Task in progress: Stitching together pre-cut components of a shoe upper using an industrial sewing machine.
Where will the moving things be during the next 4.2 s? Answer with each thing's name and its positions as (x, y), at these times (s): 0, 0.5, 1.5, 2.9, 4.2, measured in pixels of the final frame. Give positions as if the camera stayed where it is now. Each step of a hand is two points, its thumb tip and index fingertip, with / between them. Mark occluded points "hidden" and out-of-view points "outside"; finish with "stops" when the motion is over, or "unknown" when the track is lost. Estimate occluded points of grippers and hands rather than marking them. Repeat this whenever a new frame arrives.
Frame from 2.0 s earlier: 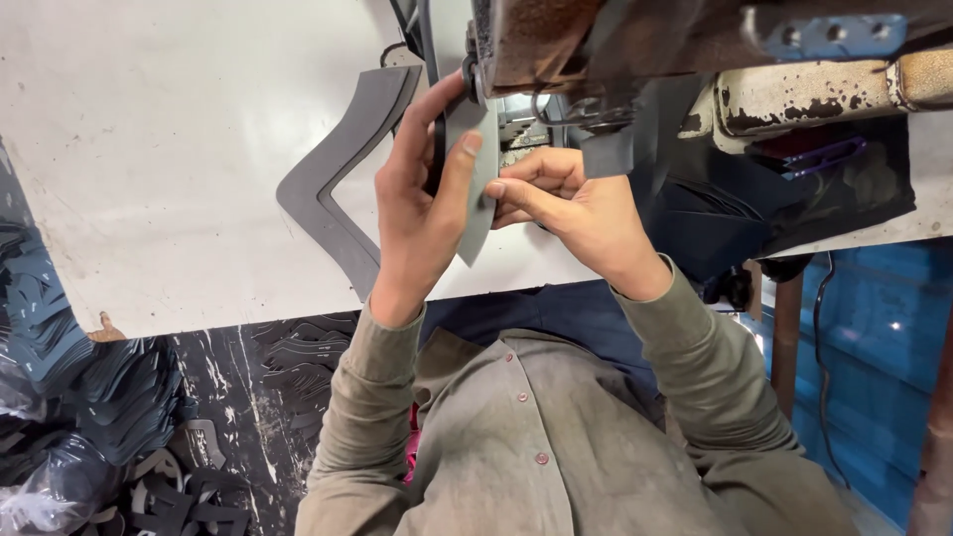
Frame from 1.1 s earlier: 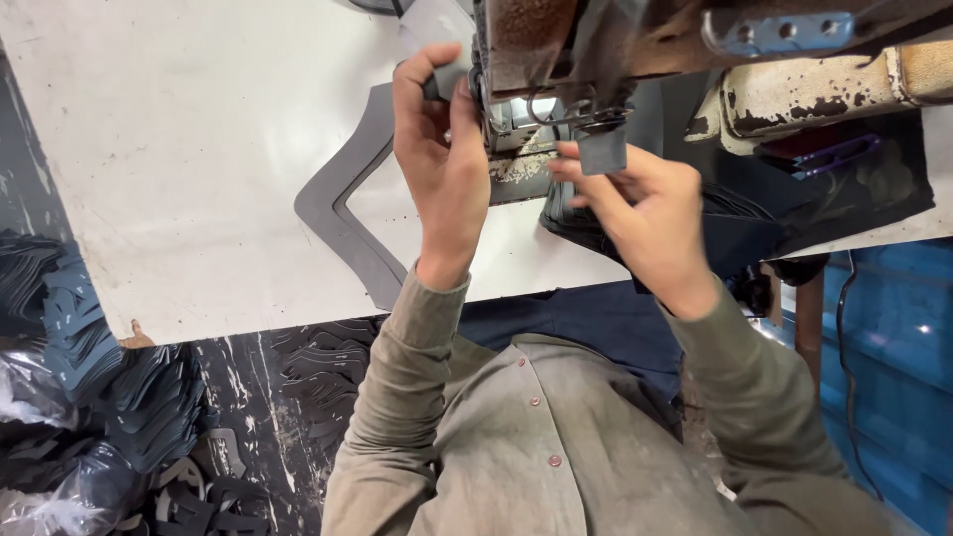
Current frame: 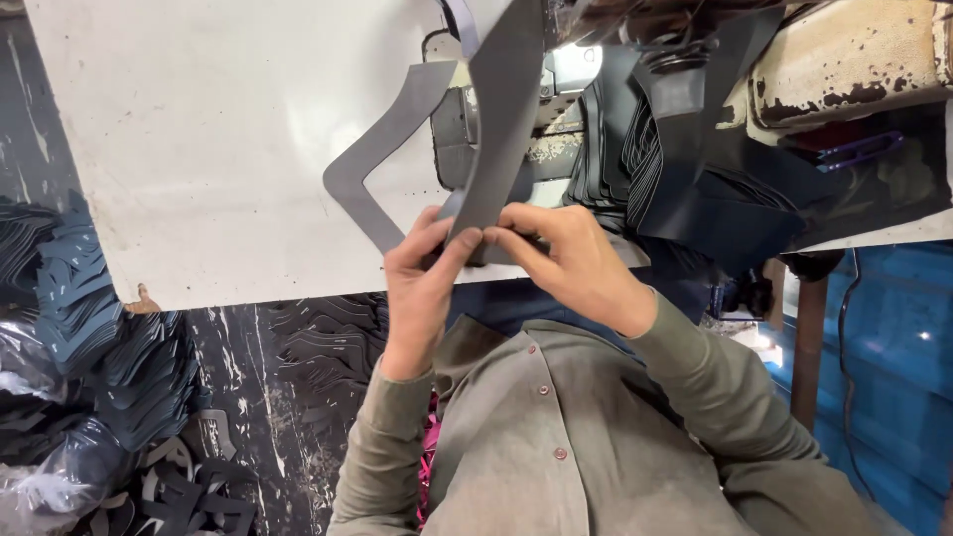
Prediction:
gray V-shaped shoe piece: (494, 164) (513, 250) (500, 227) (522, 187) (523, 131)
black curved leather piece: (499, 246) (492, 317) (475, 149) (529, 238) (491, 176)
left hand: (468, 237)/(476, 225) (512, 168)/(527, 119) (518, 142)/(505, 82) (517, 134)/(501, 78) (528, 158)/(499, 107)
right hand: (502, 236)/(507, 238) (539, 294)/(530, 286) (511, 260)/(506, 255) (544, 189)/(543, 190) (573, 126)/(586, 117)

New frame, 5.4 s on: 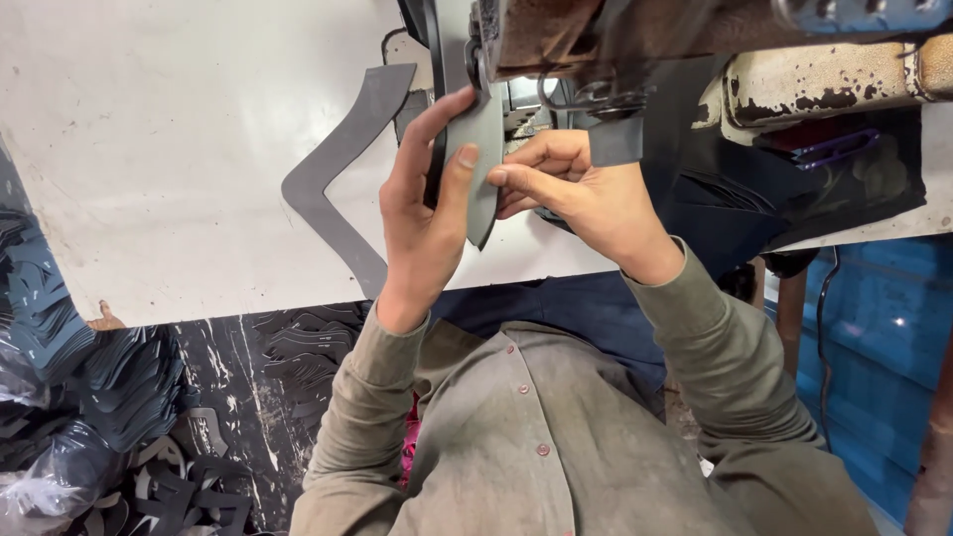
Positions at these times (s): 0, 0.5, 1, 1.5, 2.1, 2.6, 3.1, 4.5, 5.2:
gray V-shaped shoe piece: (471, 131) (470, 97) outside (399, 8) hidden hidden hidden hidden hidden
black curved leather piece: (436, 156) (440, 106) (424, 47) hidden hidden hidden hidden hidden hidden
gray V-shaped shoe piece: (304, 188) (304, 188) (304, 188) (304, 188) (319, 201) (388, 226) (475, 297) (447, 263) (450, 267)
black curved leather piece: hidden hidden hidden (676, 114) (661, 167) (434, 231) (485, 359) (456, 320) (437, 165)
left hand: (467, 152)/(456, 103) (480, 116)/(471, 70) (451, 54)/(443, 25) (455, 6)/outside (325, 203)/(306, 187) (393, 283)/(395, 267) (427, 244)/(460, 229) (470, 148)/(473, 111) (478, 164)/(465, 94)
right hand: (510, 173)/(497, 175) (516, 131)/(503, 129) (564, 118)/(562, 117) (642, 167)/(641, 140) (688, 177)/(699, 181) (438, 283)/(435, 264) (504, 319)/(504, 310) (465, 288)/(468, 288) (476, 268)/(475, 267)

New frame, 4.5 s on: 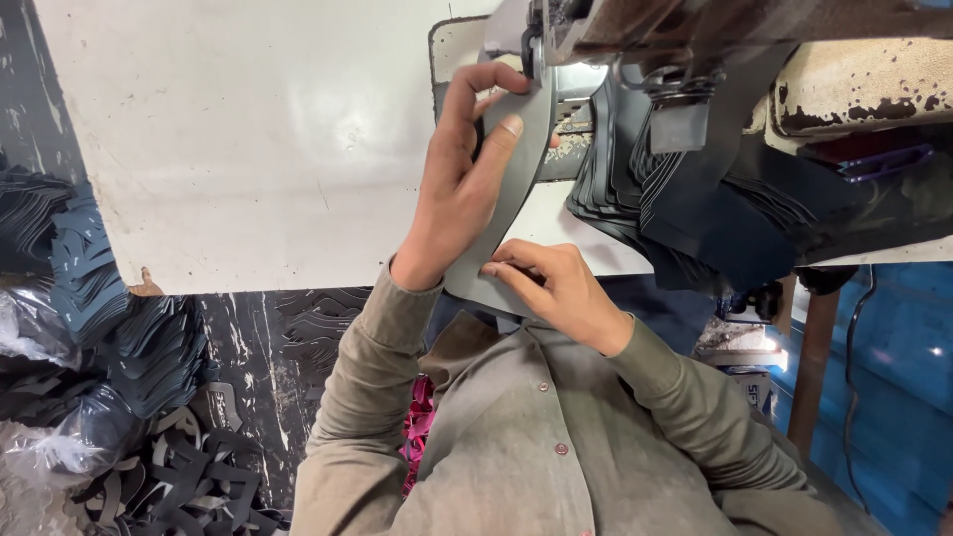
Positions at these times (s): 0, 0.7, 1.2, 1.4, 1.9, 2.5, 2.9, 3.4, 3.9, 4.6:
gray V-shaped shoe piece: (491, 231) (499, 231) (496, 235) (511, 223) (515, 150) (574, 110) (557, 99) (540, 107) (538, 84) (548, 68)
black curved leather piece: (484, 301) (478, 143) (477, 148) (512, 276) (492, 208) (537, 162) (493, 134) (476, 144) (472, 107) (476, 102)
left hand: (513, 126)/(520, 88) (520, 143)/(513, 71) (522, 129)/(513, 71) (526, 112)/(511, 58) (531, 204)/(508, 156) (505, 96)/(501, 59) (530, 122)/(513, 55) (516, 134)/(504, 82) (504, 120)/(494, 66) (511, 107)/(509, 46)
right hand: (493, 271)/(495, 272) (507, 250)/(505, 251) (519, 250)/(515, 243) (534, 235)/(529, 229) (557, 159)/(559, 155) (577, 135)/(583, 122) (557, 168)/(544, 167) (555, 151)/(537, 155) (550, 132)/(533, 135) (545, 144)/(527, 151)

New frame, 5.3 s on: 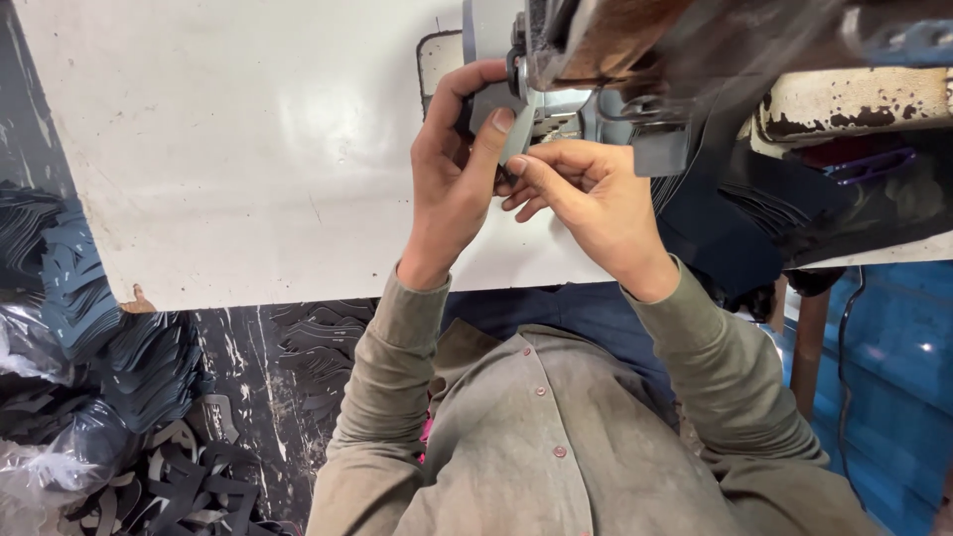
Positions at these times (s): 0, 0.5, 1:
gray V-shaped shoe piece: (499, 101) (496, 76) (476, 16)
black curved leather piece: (466, 116) (470, 110) (456, 67)
left hand: (505, 117)/(503, 78) (504, 104)/(504, 77) (493, 54)/(490, 29)
right hand: (526, 163)/(507, 166) (535, 155)/(516, 158) (622, 167)/(616, 148)

